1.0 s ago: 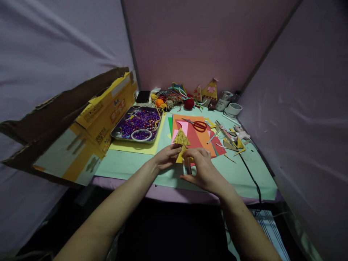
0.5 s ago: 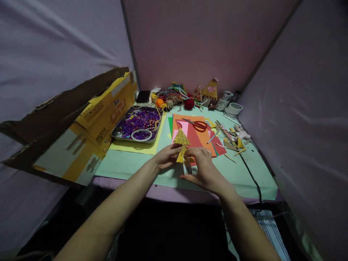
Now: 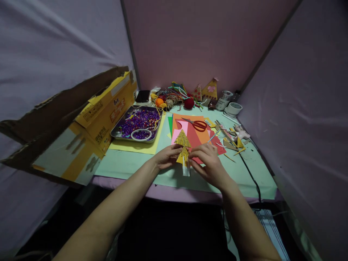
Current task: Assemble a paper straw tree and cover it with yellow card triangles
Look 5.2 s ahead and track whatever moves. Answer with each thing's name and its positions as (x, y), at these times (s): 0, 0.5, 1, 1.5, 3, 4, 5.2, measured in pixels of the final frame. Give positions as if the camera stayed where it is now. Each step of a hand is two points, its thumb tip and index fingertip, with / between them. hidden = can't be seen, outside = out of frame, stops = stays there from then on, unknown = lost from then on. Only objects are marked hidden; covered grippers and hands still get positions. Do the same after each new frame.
right hand: (189, 161)/(189, 159) (185, 157)/(185, 159) (187, 158)/(186, 161) (188, 158)/(188, 161) (186, 173)/(187, 158) stops

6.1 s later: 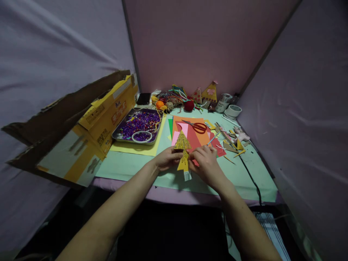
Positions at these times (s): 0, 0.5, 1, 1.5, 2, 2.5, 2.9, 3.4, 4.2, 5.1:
yellow cardboard tree with white paper straws: (184, 154) (184, 154) (176, 147) (176, 153) (189, 150) (205, 151) (194, 166) (191, 176) (184, 168) (177, 161)
left hand: (184, 155)/(188, 151) (183, 153)/(187, 150) (173, 145)/(180, 143) (172, 153)/(181, 151) (192, 158)/(192, 152) (184, 147)/(185, 147) (185, 150)/(200, 156) (181, 155)/(198, 164) (179, 148)/(196, 152) (178, 144)/(190, 149)
right hand: (190, 158)/(191, 160) (194, 160)/(193, 162) (232, 146)/(232, 148) (218, 143)/(215, 140) (188, 147)/(192, 131) (218, 139)/(201, 133) (211, 145)/(185, 143) (198, 151)/(176, 153) (202, 143)/(194, 136) (185, 157)/(187, 142)

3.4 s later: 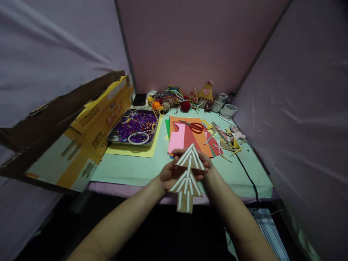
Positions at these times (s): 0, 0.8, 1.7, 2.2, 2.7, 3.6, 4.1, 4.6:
yellow cardboard tree with white paper straws: (189, 176) (182, 169) (175, 162) stops
left hand: (179, 156)/(196, 164) (177, 149)/(194, 152) (175, 145)/(188, 150) stops
right hand: (195, 152)/(174, 153) (200, 143)/(191, 136) (183, 158)/(185, 143) stops

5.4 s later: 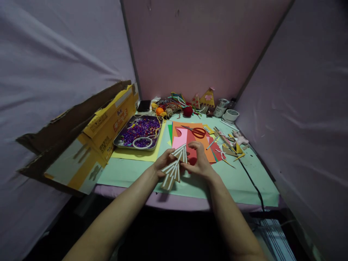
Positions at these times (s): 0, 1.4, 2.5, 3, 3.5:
yellow cardboard tree with white paper straws: (176, 165) (175, 160) (171, 145) (174, 142) (177, 140)
left hand: (176, 149)/(189, 154) (173, 144)/(183, 145) (162, 130)/(163, 127) (159, 131)/(159, 127) (157, 132)/(157, 135)
right hand: (183, 162)/(188, 147) (184, 159)/(189, 147) (178, 158)/(182, 154) (181, 155)/(181, 153) (186, 153)/(180, 157)

